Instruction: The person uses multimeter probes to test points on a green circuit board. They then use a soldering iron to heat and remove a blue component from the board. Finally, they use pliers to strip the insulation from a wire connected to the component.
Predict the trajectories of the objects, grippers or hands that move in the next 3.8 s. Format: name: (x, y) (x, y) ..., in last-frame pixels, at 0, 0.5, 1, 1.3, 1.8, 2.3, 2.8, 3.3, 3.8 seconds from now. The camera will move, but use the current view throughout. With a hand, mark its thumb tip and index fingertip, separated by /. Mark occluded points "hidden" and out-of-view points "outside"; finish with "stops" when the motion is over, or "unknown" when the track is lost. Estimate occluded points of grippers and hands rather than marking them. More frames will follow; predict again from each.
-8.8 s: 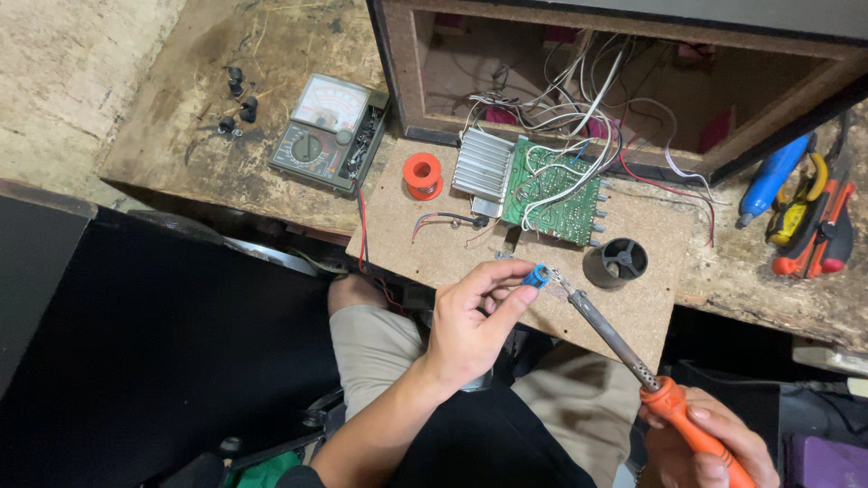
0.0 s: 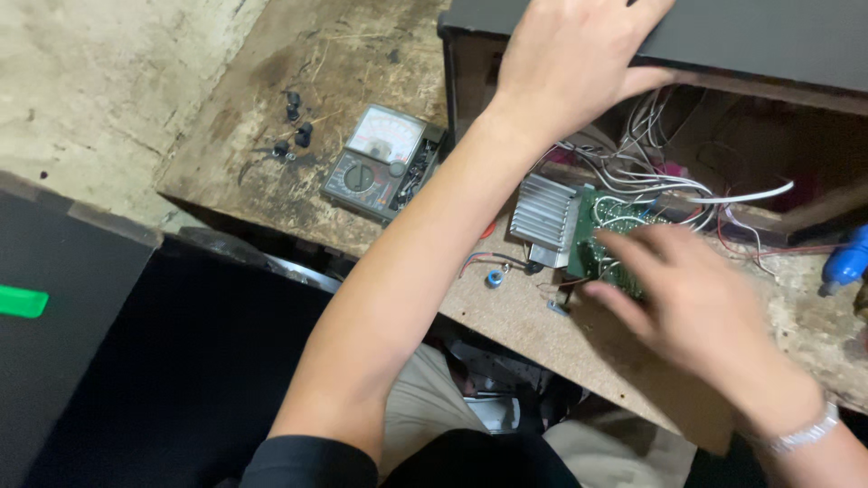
circuit board with metal heatsink: (591, 233) (622, 230) (658, 229) (638, 261) (716, 211) (735, 205) (766, 203) (783, 221) (784, 225)
bundle of white and grey wires: (631, 160) (631, 160) (631, 160) (631, 160) (631, 160) (631, 160) (631, 160) (619, 159) (614, 136)
right hand: (598, 284)/(609, 230) (678, 230)/(679, 223) (730, 222)/(725, 215) (716, 245)/(708, 239) (807, 182)/(802, 185) (828, 176)/(818, 181) (867, 201)/(860, 199) outside outside

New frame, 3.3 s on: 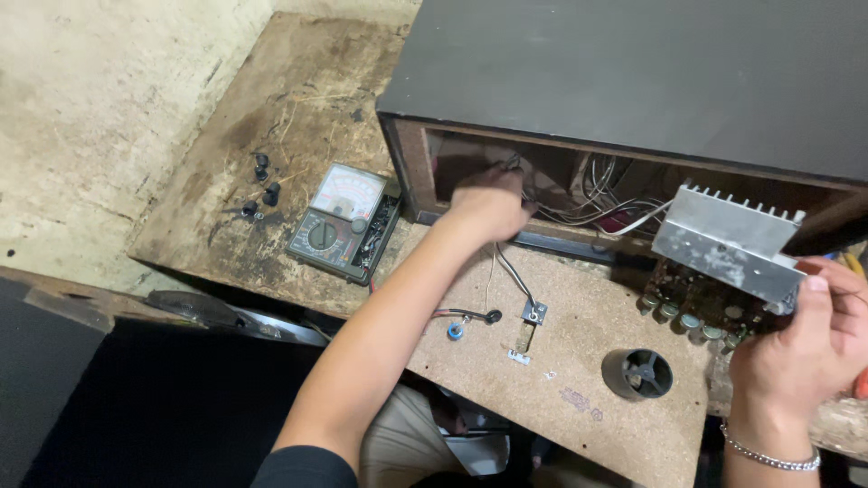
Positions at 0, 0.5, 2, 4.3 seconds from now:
circuit board with metal heatsink: (719, 264) (718, 269) (571, 247) (571, 247)
bundle of white and grey wires: (563, 210) (557, 188) (569, 183) (569, 183)
left hand: (536, 205)/(514, 188) (523, 183)/(509, 179) (470, 370)/(465, 338) outside
right hand: (815, 278)/(814, 272) (814, 278)/(807, 275) (624, 173)/(624, 169) (630, 176)/(632, 178)

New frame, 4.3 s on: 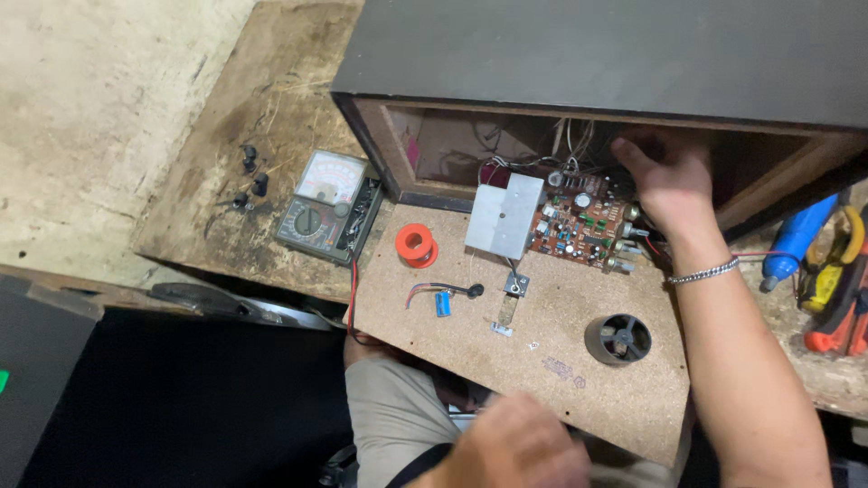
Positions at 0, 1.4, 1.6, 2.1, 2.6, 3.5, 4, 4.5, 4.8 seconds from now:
left hand: (583, 470)/(582, 458) (550, 402)/(536, 348) (551, 403)/(536, 349) (551, 403)/(538, 349) (550, 402)/(536, 349) (549, 404)/(532, 355) (533, 367)/(533, 364) (566, 267)/(578, 246) (561, 264)/(578, 253)
right hand: (616, 143)/(618, 145) (624, 128)/(620, 120) (653, 122)/(616, 142) (602, 163)/(596, 155) (635, 138)/(613, 155) (593, 179)/(587, 168) (592, 177)/(588, 167) (589, 174)/(588, 166) (592, 169)/(590, 164)

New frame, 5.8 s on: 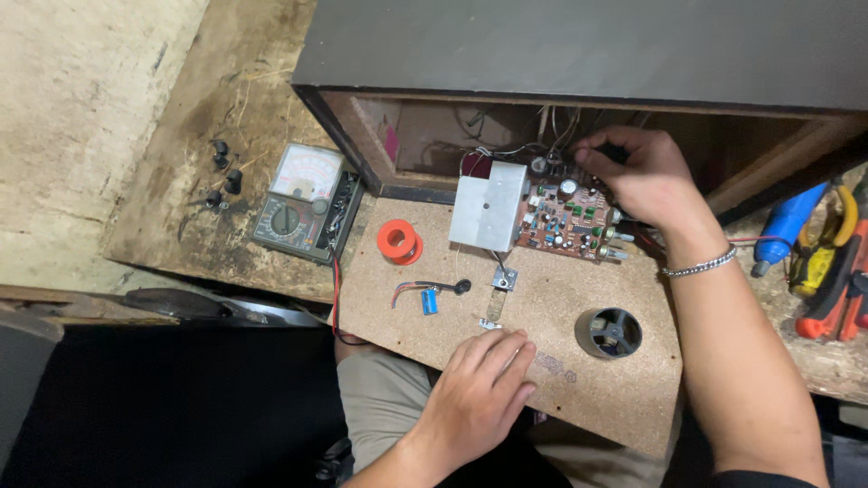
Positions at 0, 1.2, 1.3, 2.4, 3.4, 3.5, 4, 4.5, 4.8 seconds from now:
left hand: (533, 384)/(530, 347) (560, 457)/(555, 448) (579, 459)/(569, 433) (588, 304)/(571, 239) (559, 237)/(547, 235) (560, 238)/(548, 235) (557, 237)/(547, 232) (537, 231)/(553, 221) (487, 206)/(506, 175)
right hand: (578, 154)/(575, 154) (579, 164)/(577, 159) (579, 167)/(578, 161) (576, 164)/(575, 155) (581, 157)/(592, 157) stops

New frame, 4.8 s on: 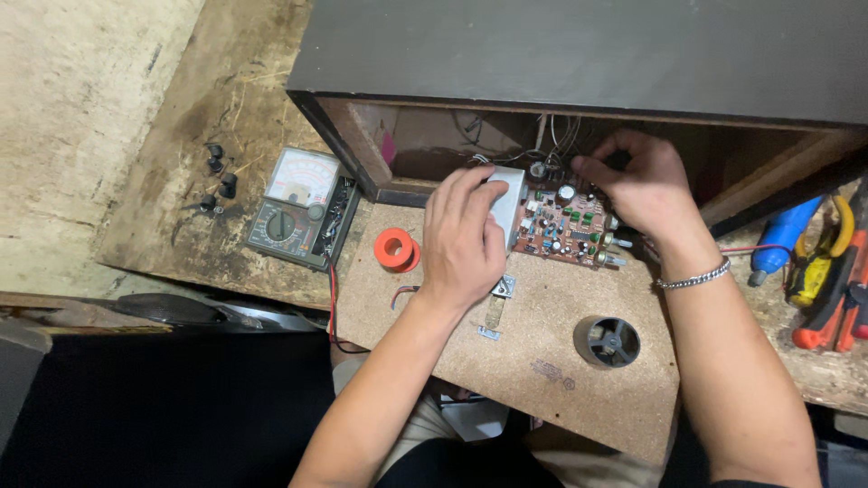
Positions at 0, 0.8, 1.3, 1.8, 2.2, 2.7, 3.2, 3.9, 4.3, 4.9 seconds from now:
small blue capacitor: (426, 307) (426, 307) (426, 307) (426, 307) (424, 307) (422, 306) (420, 306) (399, 375) (338, 373) (437, 284)
red and black multimeter probe leads: (332, 306) (332, 306) (332, 306) (332, 306) (332, 306) (332, 306) (332, 306) (332, 306) (334, 329) (436, 374)
left hand: (484, 216)/(502, 185) (514, 212)/(499, 197) (491, 236)/(488, 194) (470, 327)/(459, 298) (469, 318)/(451, 287) (463, 317)/(445, 289) (438, 313)/(414, 301) (402, 383)/(403, 358) (349, 377)/(333, 362) (451, 305)/(442, 268)
right hand: (584, 166)/(590, 168) (580, 169)/(588, 171) (588, 160)/(591, 166) (580, 183)/(577, 168) (579, 182)/(576, 169) (578, 183)/(576, 170) (579, 181)/(577, 171) (585, 174)/(581, 164) (541, 482)/(525, 452) (451, 434)/(460, 451)

